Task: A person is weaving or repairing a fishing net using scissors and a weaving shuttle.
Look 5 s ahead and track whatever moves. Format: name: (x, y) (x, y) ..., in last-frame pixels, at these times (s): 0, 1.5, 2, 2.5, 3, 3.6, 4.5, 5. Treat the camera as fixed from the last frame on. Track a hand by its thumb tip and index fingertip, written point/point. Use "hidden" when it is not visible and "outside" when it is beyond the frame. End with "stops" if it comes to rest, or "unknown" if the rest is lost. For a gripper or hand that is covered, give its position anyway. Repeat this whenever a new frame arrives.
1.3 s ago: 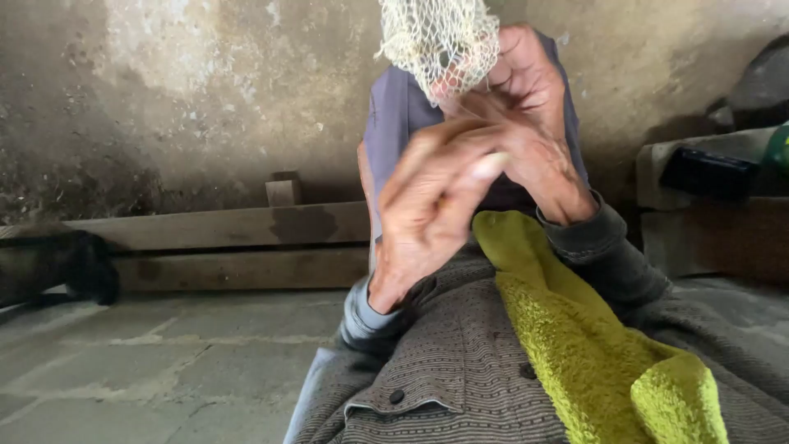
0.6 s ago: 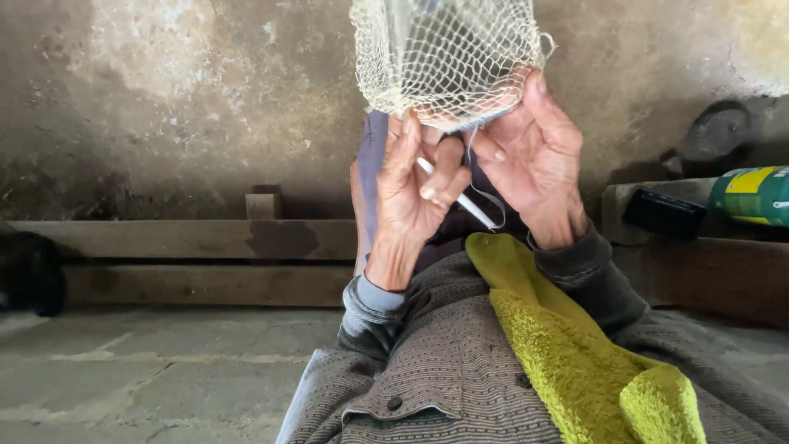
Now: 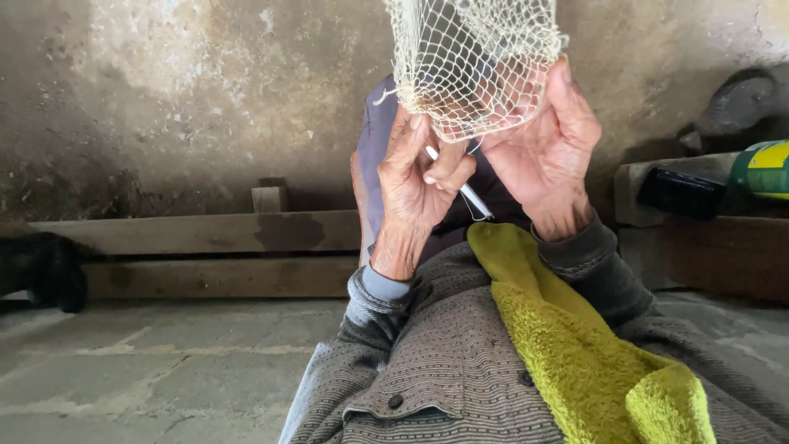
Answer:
white fishing net: (475, 64) (446, 40) (451, 46) (447, 40) (480, 30) (456, 24) (533, 56) (542, 24)
silver weaving shuttle: (465, 189) (450, 168) (453, 168) (458, 168) hidden hidden (558, 175) (541, 166)
left hand: (425, 122)/(435, 109) (390, 97)/(406, 118) (400, 99)/(405, 114) (408, 92)/(411, 95) (503, 192)/(507, 174) (678, 297)/(686, 281) (442, 135)/(445, 127) (478, 187)/(463, 185)
right hand: (559, 69)/(528, 48) (553, 54)/(546, 43) (556, 54)/(548, 27) (551, 49)/(529, 16) (533, 71)/(543, 41) (497, 91)/(503, 28) (585, 87)/(596, 48) (585, 89)/(610, 47)

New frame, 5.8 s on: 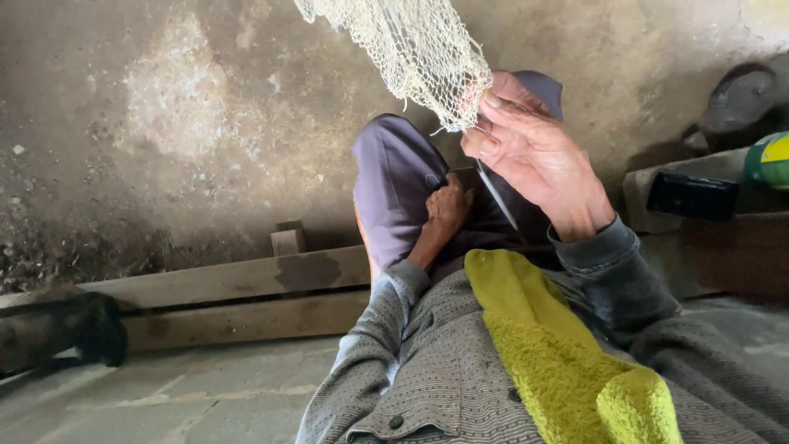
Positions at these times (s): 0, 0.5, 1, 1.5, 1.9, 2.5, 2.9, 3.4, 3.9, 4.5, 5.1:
white fishing net: (422, 52) (417, 38) (446, 39) (440, 34) (439, 18) (434, 17) (435, 23) (443, 38) (448, 46) stops
silver weaving shuttle: (497, 197) (479, 194) (483, 192) (479, 190) (473, 189) (474, 194) (474, 192) (477, 191) (479, 192) (494, 194) (501, 187)
yellow-handled scissors: (460, 212) (460, 212) (460, 212) (432, 215) (410, 218) (399, 247) (402, 241) (397, 242) (394, 246) (478, 177) (485, 159)
left hand: (473, 191)/(453, 183) (475, 193)/(473, 170) (463, 178)/(460, 169) (462, 174)/(455, 162) (419, 187)/(419, 177) (397, 239)/(399, 216) (398, 254)/(398, 222) (395, 255)/(390, 230) (393, 257)/(391, 239) (472, 208)/(473, 168) (473, 185)/(479, 153)
right hand: (486, 105)/(480, 97) (485, 85)/(490, 80) (497, 87)/(509, 78) (513, 80)/(519, 71) (513, 81)/(518, 73) (510, 77)/(518, 67) (502, 77)/(509, 67) (507, 80)/(515, 69) (503, 83)/(509, 75) (508, 96)/(509, 88) (514, 92)/(516, 89)

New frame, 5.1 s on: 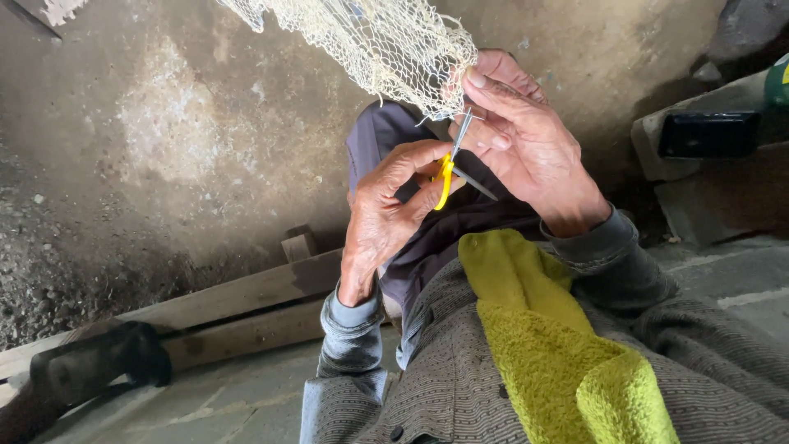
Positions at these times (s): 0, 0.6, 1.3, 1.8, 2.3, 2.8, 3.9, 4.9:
silver weaving shuttle: (475, 184) (475, 181) (476, 185) (477, 183) (482, 183) (484, 180) (484, 180) (490, 176)
yellow-handled scissors: (449, 160) (450, 155) (449, 152) (448, 148) (453, 147) (456, 144) (454, 145) (464, 145)
left hand: (449, 183)/(448, 150) (450, 178)/(449, 144) (453, 173)/(453, 138) (449, 169)/(451, 137) (455, 166)/(455, 131) (454, 165)/(458, 129) (450, 164)/(456, 129) (457, 162)/(469, 124)
right hand: (471, 80)/(472, 78) (472, 77)/(473, 74) (472, 75)/(472, 72) (473, 74)/(473, 68) (479, 72)/(482, 71) (482, 72)/(487, 64) stops

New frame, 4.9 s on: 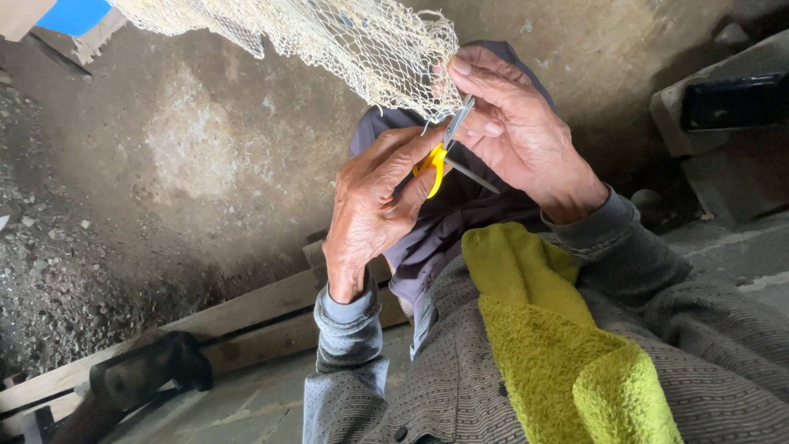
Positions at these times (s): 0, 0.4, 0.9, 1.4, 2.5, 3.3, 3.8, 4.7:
white fishing net: (365, 47) (357, 44) (352, 46) (353, 41) (349, 46) (363, 71) (365, 78) (345, 93)
silver weaving shuttle: (473, 176) (475, 172) (475, 172) (481, 170) (480, 173) (452, 189) (461, 193) (465, 186)
yellow-handled scissors: (441, 149) (441, 151) (441, 154) (449, 154) (458, 155) (385, 166) (399, 176) (403, 179)
left hand: (437, 166)/(442, 129) (432, 164)/(444, 125) (426, 166)/(444, 131) (437, 169)/(455, 129) (415, 168)/(454, 134) (419, 171)/(378, 161) (437, 185)/(391, 172) (439, 185)/(394, 182)
right hand: (458, 72)/(455, 69) (458, 78)/(451, 63) (456, 79)/(450, 68) (460, 80)/(453, 68) (448, 97)/(443, 81) (437, 97)/(452, 89) (429, 140)/(435, 117) (422, 151)/(409, 139)

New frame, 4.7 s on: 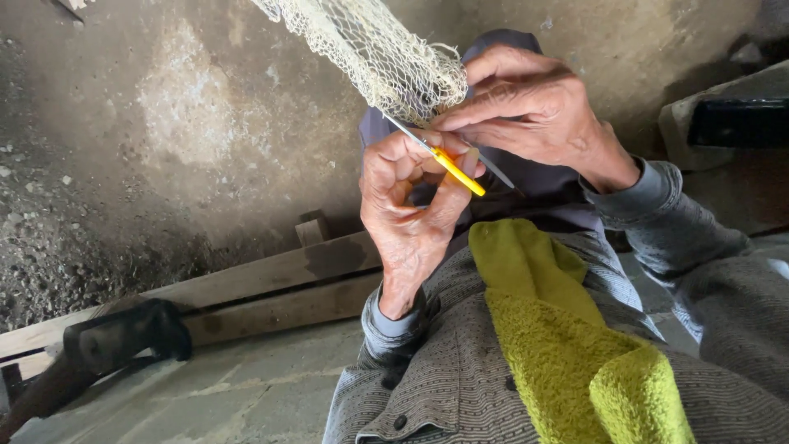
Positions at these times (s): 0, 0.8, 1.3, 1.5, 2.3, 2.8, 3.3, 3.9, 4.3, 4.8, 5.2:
white fishing net: (385, 55) (406, 46) (403, 45) (401, 47) (395, 51) (398, 46) (393, 46) (393, 46) (391, 46) stops
silver weaving shuttle: (494, 170) (480, 164) (489, 169) hidden hidden hidden hidden (499, 178) stops
yellow-handled scissors: (438, 154) (463, 193) (476, 186) (477, 178) (467, 171) (468, 163) (469, 157) (467, 149) (468, 150) (469, 152) (474, 158)
left hand: (474, 165)/(429, 157) (494, 219)/(477, 192) (500, 213)/(486, 183) (501, 208)/(487, 175) (491, 195)/(480, 164) (488, 185)/(477, 153) (489, 180)/(473, 144) (484, 173)/(465, 136) (480, 175)/(466, 136) (479, 180)/(468, 137) (476, 186)/(467, 145)
right hand: (453, 130)/(442, 115) (471, 110)/(471, 102) (476, 105)/(473, 100) (485, 98)/(477, 99) (473, 98)/(481, 95) (475, 95)/(478, 93) (472, 97)/(474, 96) (472, 98)/(472, 98) (471, 99)/(471, 99) (473, 100)/(476, 100) (477, 101)/(477, 101)

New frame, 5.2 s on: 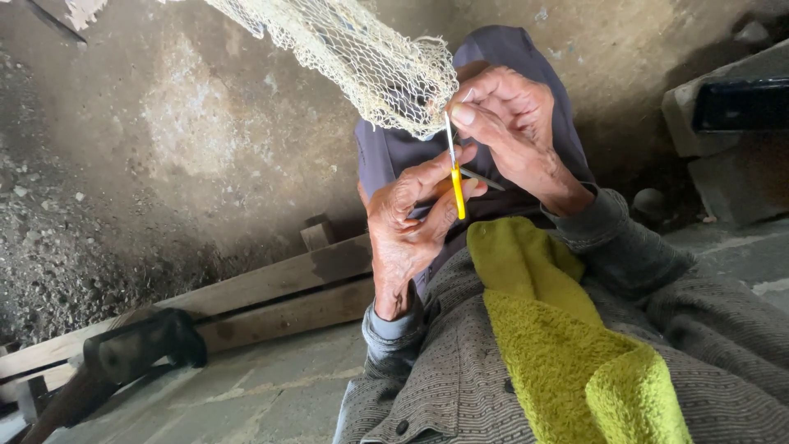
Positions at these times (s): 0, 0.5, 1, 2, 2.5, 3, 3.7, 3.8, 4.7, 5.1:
white fishing net: (365, 59) (370, 54) (370, 50) (439, 14) (449, 11) (403, 10) outside outside outside (322, 28)
silver weaving shuttle: (485, 180) (489, 181) (491, 179) (500, 149) (514, 149) (500, 161) (477, 169) (486, 161) (337, 161) (332, 98)
yellow-handled scissors: (455, 169) (462, 156) (473, 145) (455, 165) (472, 163) (480, 171) (472, 196) stops
left hand: (463, 194)/(449, 154) (467, 185)/(457, 141) (464, 181)/(457, 136) (457, 173)/(451, 151) (470, 174)/(464, 158) (478, 169)/(474, 160) (470, 165)/(474, 156) (458, 154)/(451, 139) (343, 145)/(377, 146) (333, 75)/(370, 77)
right hand: (459, 109)/(459, 109) (462, 104)/(462, 104) (462, 105)/(462, 104) outside/(564, 5) outside/(586, 27) (517, 1)/(523, 4) outside/(524, 11) (511, 6)/(522, 20) (497, 28)/(509, 31) (453, 73)/(422, 63)

